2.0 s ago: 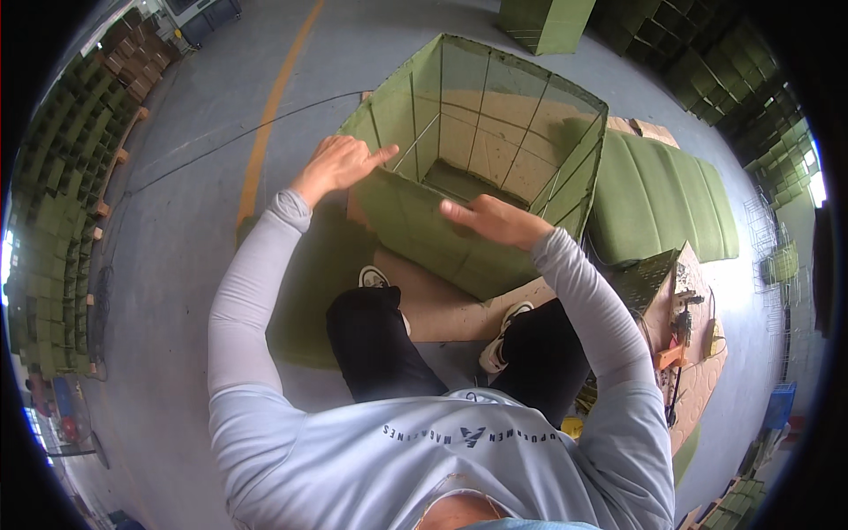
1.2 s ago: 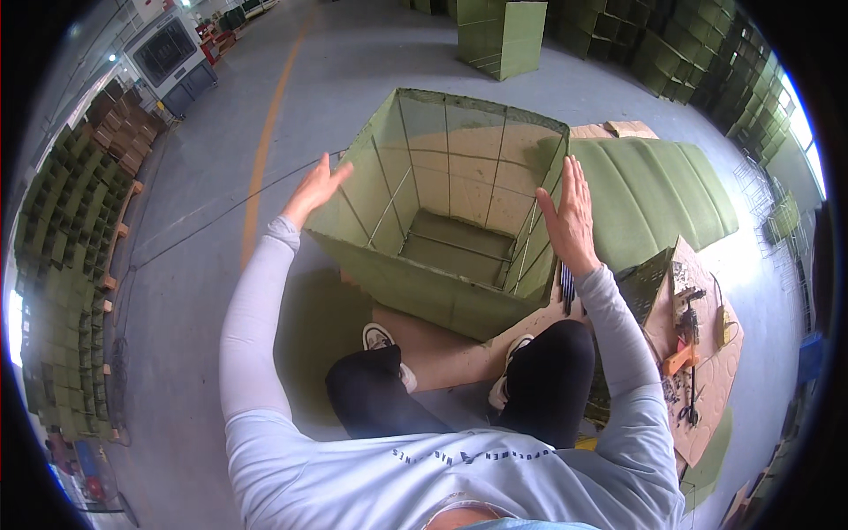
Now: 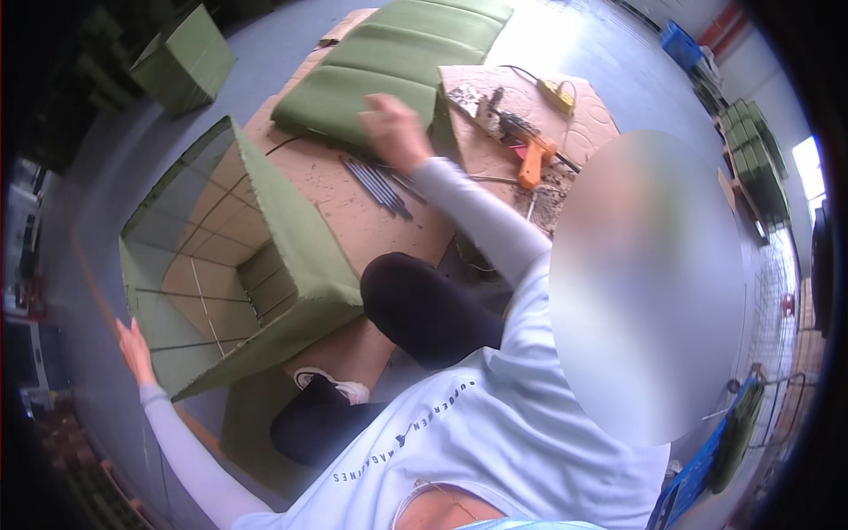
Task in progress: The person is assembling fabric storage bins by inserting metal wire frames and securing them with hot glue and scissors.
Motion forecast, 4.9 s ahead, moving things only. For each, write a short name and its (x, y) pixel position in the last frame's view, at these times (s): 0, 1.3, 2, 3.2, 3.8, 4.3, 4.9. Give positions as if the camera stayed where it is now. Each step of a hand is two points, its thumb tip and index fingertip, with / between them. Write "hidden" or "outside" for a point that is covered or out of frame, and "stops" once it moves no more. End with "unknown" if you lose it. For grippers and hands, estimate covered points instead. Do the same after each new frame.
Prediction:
green fabric bin with wire frame: (232, 258) (232, 268) (206, 272) (248, 265) (235, 267) stops
black-handled scissors: hidden (609, 196) (344, 127) (108, 197) (132, 198) (137, 198) (116, 228)
left hand: (133, 326)/(121, 323) (151, 325)/(136, 324) (267, 193)/(270, 163) (178, 209)/(175, 212) (177, 208)/(183, 209) (176, 212)/(183, 211) (193, 224)/(194, 231)
right hand: (366, 116)/(373, 101) (614, 189)/(618, 195) (449, 112)/(426, 104) (272, 120)/(261, 110) (188, 140)/(181, 141) (185, 146)/(182, 143) (180, 191)/(177, 165)

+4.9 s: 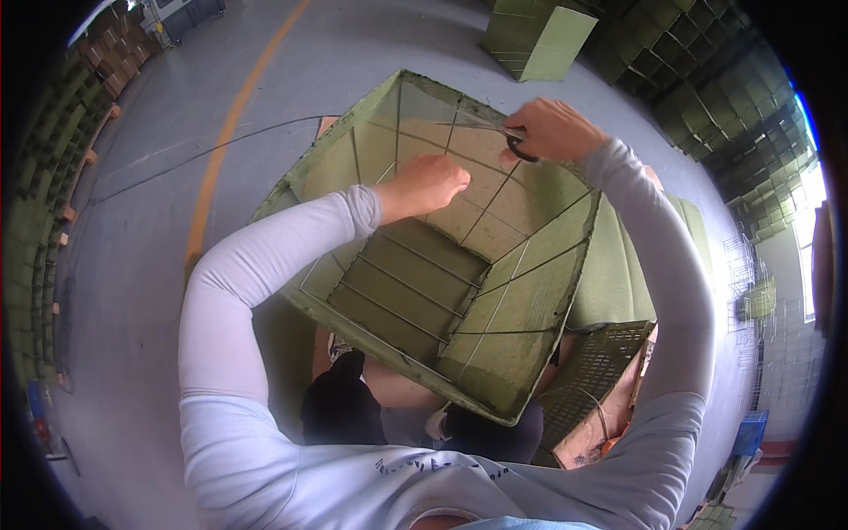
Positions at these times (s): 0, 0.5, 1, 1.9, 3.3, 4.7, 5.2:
green fabric bin with wire frame: (431, 245) (429, 261) (414, 267) (413, 258) (426, 272) (459, 302) (462, 306)
black-handled scissors: (506, 132) (408, 119) (379, 132) (367, 128) (658, 332) (626, 414) (620, 416)
left hand: (468, 185)/(457, 185) (488, 215)/(480, 216) (501, 243)/(489, 251) (487, 277)/(473, 289) (279, 420)/(276, 413) (567, 299)/(580, 305) (570, 286)/(570, 287)
right hand: (508, 159)/(530, 139) (412, 138)/(425, 102) (390, 151)/(395, 115) (377, 152)/(385, 115) (655, 344)/(641, 324) (616, 416)/(615, 408) (611, 415)/(609, 410)

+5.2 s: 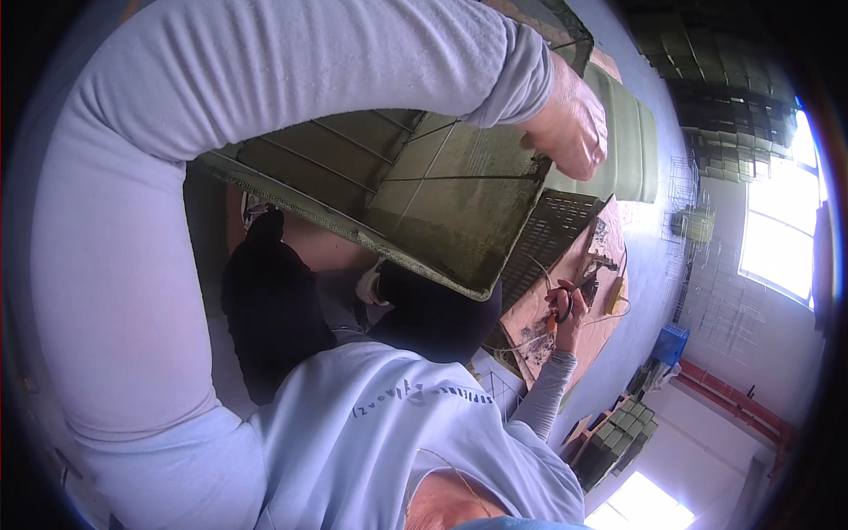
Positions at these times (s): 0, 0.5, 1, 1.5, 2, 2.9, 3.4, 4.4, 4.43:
green fabric bin with wire frame: (398, 146) (402, 146) (386, 149) (350, 164) (346, 180) (339, 130) (326, 169) (327, 158) (324, 158)
black-handled scissors: (572, 291) (571, 298) (558, 293) (544, 274) (532, 266) (559, 315) (552, 283) (565, 215) (572, 215)
left hand: (548, 132)/(548, 133) (557, 124)/(555, 122) (543, 133)/(551, 128) (384, 299)/(391, 264) (383, 298)/(404, 267) (299, 216)/(278, 182) (296, 190)/(244, 176) (284, 180)/(253, 176) (280, 188)/(252, 183)
right hand: (564, 289)/(559, 283) (563, 296)/(558, 291) (556, 287)/(551, 282) (538, 272)/(535, 265) (528, 267)/(526, 261) (548, 311)/(550, 304) (543, 282)/(550, 270) (590, 319)/(536, 217) (597, 321)/(541, 221)

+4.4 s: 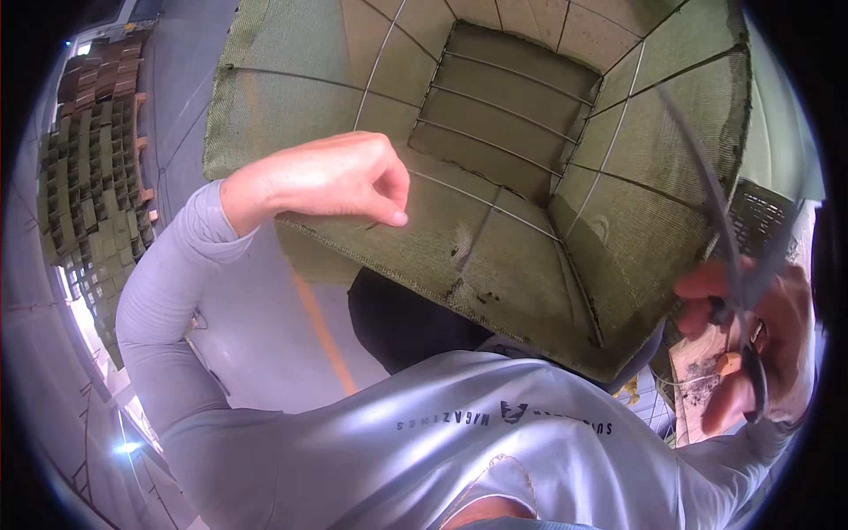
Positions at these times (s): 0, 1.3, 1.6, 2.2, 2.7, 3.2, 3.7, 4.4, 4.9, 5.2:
green fabric bin with wire frame: (484, 152) (482, 121) (461, 113) (457, 117) (455, 120) (453, 123) (455, 123) (501, 93) (501, 93) (531, 69)
black-handled scissors: (742, 291) (515, 244) (465, 234) (463, 235) (467, 239) (477, 243) (466, 234) hidden (727, 436) (717, 404)
left hand: (405, 211)/(381, 204) (422, 150)/(400, 155) (424, 153)/(402, 158) (425, 155)/(405, 160) (422, 160)/(401, 162) (425, 163)/(402, 164) (423, 160)/(403, 161) (231, 262)/(232, 268) (395, 271)/(372, 221) (328, 202)/(322, 194)
right hand: (696, 469)/(704, 286) (463, 344)/(507, 295) (394, 304)/(503, 272) (405, 291)/(480, 267) (396, 289)/(490, 266) (403, 303)/(493, 266) (387, 283)/(467, 258) (795, 387)/(812, 324) (726, 428)/(723, 430) (719, 391)/(721, 406)

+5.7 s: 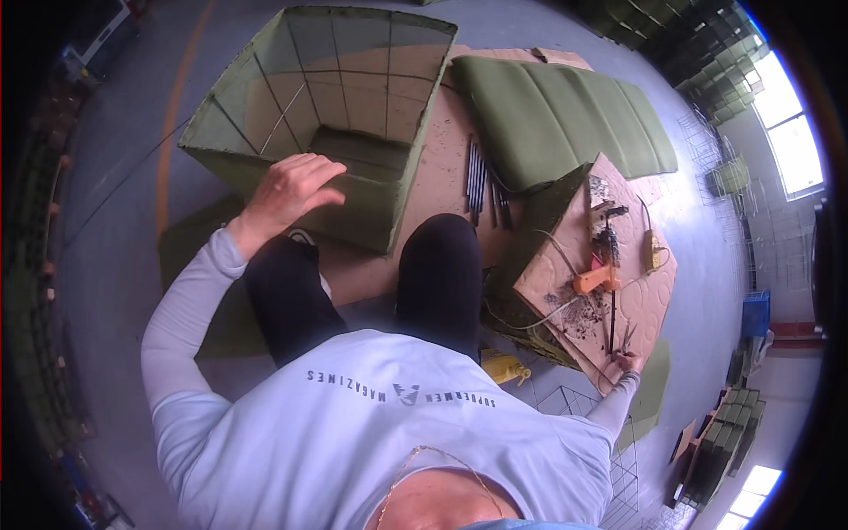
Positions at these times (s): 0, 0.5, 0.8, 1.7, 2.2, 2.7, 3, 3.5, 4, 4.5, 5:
green fabric bin with wire frame: (331, 126) (332, 151) (336, 155) (373, 87) (364, 131) (354, 124) (376, 146) (367, 133) (367, 132) (378, 137) (364, 133)
orange hot glue gun: (600, 270) (600, 270) (600, 270) (600, 270) (600, 270) (600, 270) (600, 270) (600, 270) (600, 270) (621, 281) (632, 283)
left hand: (340, 195)/(343, 166) (373, 184)/(366, 172) (310, 142)/(299, 120) (243, 127)/(258, 131) (233, 75)/(239, 91) (209, 90)/(225, 94) (240, 94)/(246, 104) (275, 123)/(254, 113) (277, 164)/(264, 145) (282, 166)/(269, 148) (323, 186)/(317, 154)
right hand: (621, 361)/(629, 363) (568, 209)/(564, 177) (386, 174)/(407, 167) outside (487, 37)/(484, 49) (497, 61)/(485, 71) (493, 81)/(491, 91) (467, 121)/(484, 104) (535, 242)/(554, 231) (592, 269)/(598, 285) (622, 292)/(622, 280)

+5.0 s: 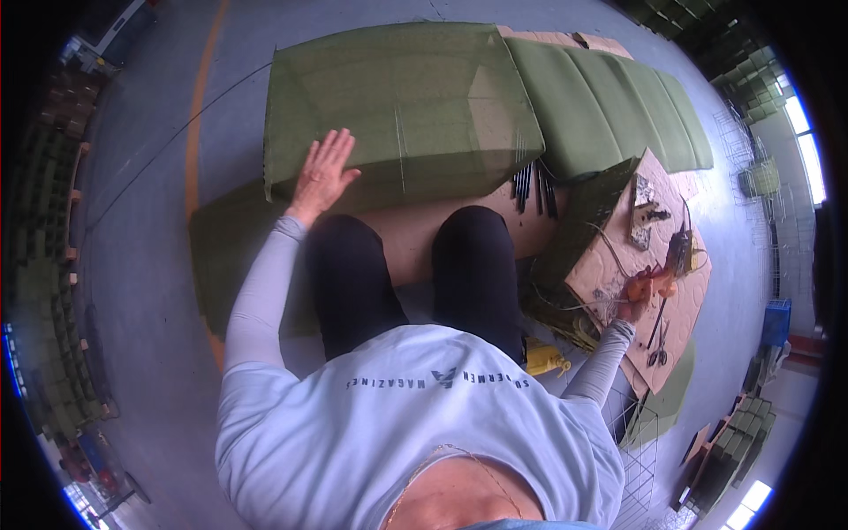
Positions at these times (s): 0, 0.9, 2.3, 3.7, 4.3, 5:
orange hot glue gun: (662, 274) (491, 28) (419, 32) (423, 34) (442, 32) (600, 126)
left hand: (360, 171)/(352, 136) (357, 47)/(364, 30) (385, 28)/(386, 28) (382, 34)/(384, 34) (382, 47)/(381, 41) (385, 49)/(385, 42)
right hand: (652, 283)/(652, 270) (496, 45)/(490, 38) (416, 43)/(414, 48) (423, 47)/(422, 52) (459, 27)/(448, 34) (615, 130)/(602, 132)

